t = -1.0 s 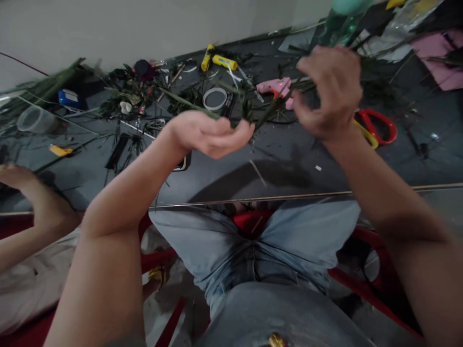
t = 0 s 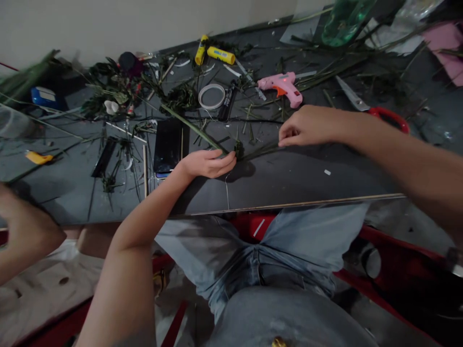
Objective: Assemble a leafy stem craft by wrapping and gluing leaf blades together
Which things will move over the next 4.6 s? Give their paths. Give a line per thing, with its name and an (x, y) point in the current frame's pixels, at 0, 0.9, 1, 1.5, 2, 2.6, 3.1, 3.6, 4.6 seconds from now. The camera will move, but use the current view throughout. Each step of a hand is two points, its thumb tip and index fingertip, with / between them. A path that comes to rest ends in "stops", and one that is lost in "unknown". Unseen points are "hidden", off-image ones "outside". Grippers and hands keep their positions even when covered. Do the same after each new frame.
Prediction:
green leaf craft on a wire stem: (239, 150) (243, 147) (243, 148) (241, 146) (241, 145) (243, 143) stops
pink hot glue gun: (282, 85) (282, 85) (282, 85) (282, 85) (282, 85) (282, 84) (285, 91) (287, 99) (286, 99)
left hand: (224, 163)/(238, 167) (242, 155)/(245, 163) (243, 155)/(245, 163) (246, 159)/(248, 158) (251, 160)/(249, 156) (257, 157)/(250, 155) (257, 157)/(250, 154) (257, 158)/(250, 153) (261, 161)/(257, 144)
right hand: (274, 146)/(281, 142) (260, 151)/(253, 151) (257, 154)/(252, 155) (257, 150)/(254, 152) (270, 136)/(265, 138) (273, 100)/(291, 89) unknown

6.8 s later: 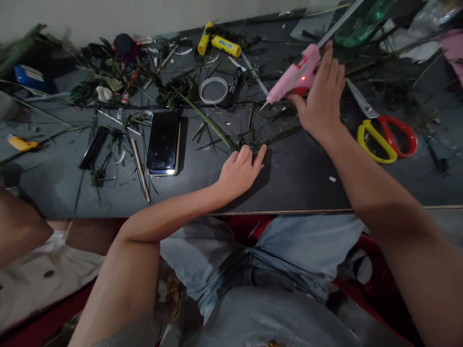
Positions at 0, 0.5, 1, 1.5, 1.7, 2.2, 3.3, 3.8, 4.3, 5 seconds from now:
pink hot glue gun: (298, 75) (284, 85) stops
left hand: (259, 164)/(262, 146) (259, 163)/(259, 147) (258, 162)/(259, 147) (258, 162)/(259, 146) (258, 162)/(259, 146) (259, 162)/(259, 146) (259, 162)/(260, 146) (259, 161)/(259, 146) (225, 121)/(241, 115) (245, 152)/(246, 134)
right hand: (286, 96)/(318, 49) (278, 141)/(273, 139) (276, 146)/(271, 140) (287, 138)/(282, 122) (276, 147)/(270, 139) (290, 135)/(281, 118) (293, 115)/(291, 123) outside (367, 51)/outside (245, 134)/(240, 136)

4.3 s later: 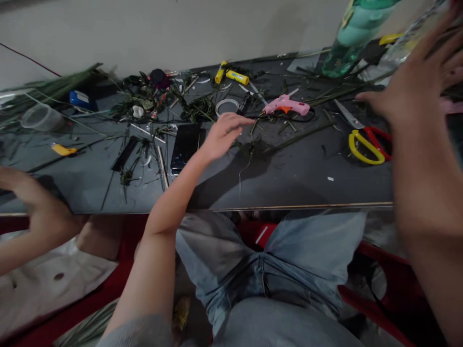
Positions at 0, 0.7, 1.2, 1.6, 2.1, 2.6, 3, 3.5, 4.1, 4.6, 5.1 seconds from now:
green leaf craft on a wire stem: (252, 149) (262, 144) (266, 145) (264, 143) (264, 146) (265, 148) (263, 150) (262, 145) (265, 152) (259, 136) (261, 136)
left hand: (241, 129)/(253, 126) (258, 152)/(257, 139) (255, 125)/(251, 145) (265, 135)/(263, 136) (268, 145)/(264, 147) (265, 148)/(268, 136) (261, 142)/(264, 147) (268, 145)/(263, 145) (252, 155)/(262, 151) (252, 128)/(251, 151) (257, 140)/(257, 123)
right hand: (345, 81)/(448, 2) (258, 137)/(253, 140) (256, 130)/(263, 143) (255, 131)/(266, 140) (266, 141)/(266, 144) (287, 124)/(282, 118) (261, 137)/(264, 145) (256, 144)/(268, 150) (270, 151)/(274, 151) (264, 134)/(262, 138) (251, 142)/(255, 137)

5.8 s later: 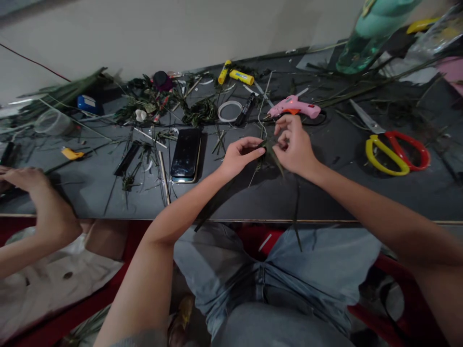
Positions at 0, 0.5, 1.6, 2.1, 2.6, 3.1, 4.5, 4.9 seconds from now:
green leaf craft on a wire stem: (267, 147) (267, 151) (265, 150) (264, 153) (258, 151) (260, 152) (265, 155) (264, 153)
left hand: (267, 151)/(263, 146) (269, 154)/(264, 147) (268, 155)/(265, 150) (267, 152)/(267, 154) (258, 142)/(257, 144) (259, 141)/(255, 148) (268, 153)/(264, 149) (268, 157)/(267, 147)
right hand: (267, 147)/(273, 127) (272, 154)/(267, 152) (264, 155)/(266, 152) (266, 154)/(268, 152) (271, 155)/(270, 154) (273, 152)/(273, 151) (270, 156)/(270, 150) (267, 155)/(265, 152)

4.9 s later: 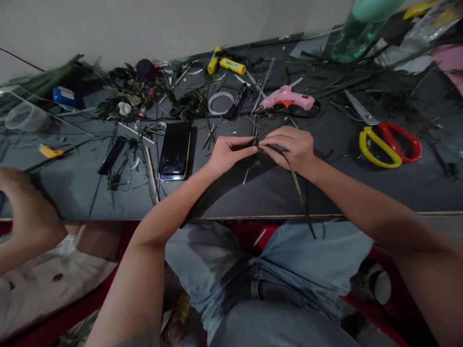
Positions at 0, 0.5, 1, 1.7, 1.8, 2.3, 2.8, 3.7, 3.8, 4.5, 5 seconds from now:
left hand: (259, 151)/(258, 140) (255, 149)/(257, 139) (258, 151)/(260, 144) (252, 148)/(255, 147) (252, 148)/(256, 147) (252, 148)/(257, 146) (254, 149)/(258, 143) (254, 151)/(257, 152) (254, 151)/(256, 154) (252, 150)/(255, 150) (250, 151)/(256, 147)
right hand: (258, 149)/(257, 146) (261, 146)/(257, 142) (259, 149)/(256, 144) (276, 124)/(271, 144) (276, 114)/(268, 148) (259, 143)/(256, 143) (258, 145)/(255, 146) (258, 145)/(254, 145) (258, 145)/(254, 144) (255, 149)/(254, 148) (258, 146)/(254, 146)

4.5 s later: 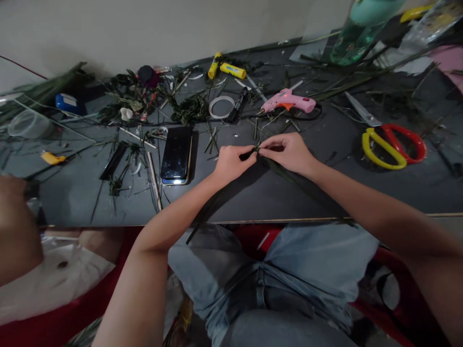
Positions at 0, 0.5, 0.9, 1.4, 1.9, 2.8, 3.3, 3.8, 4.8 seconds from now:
left hand: (254, 153)/(257, 153) (253, 154)/(258, 150) (256, 156)/(258, 144) (255, 155)/(263, 144) (255, 156)/(258, 144) (255, 156)/(259, 152) (251, 150)/(254, 143) (253, 152)/(256, 146) (255, 153)/(255, 151)
right hand: (258, 152)/(256, 151) (261, 149)/(257, 149) (256, 148)/(260, 151) (259, 152)/(258, 155) (264, 151)/(261, 153) (255, 148)/(263, 152) (260, 144)/(258, 150) (260, 149)/(259, 148) (257, 138)/(270, 157)

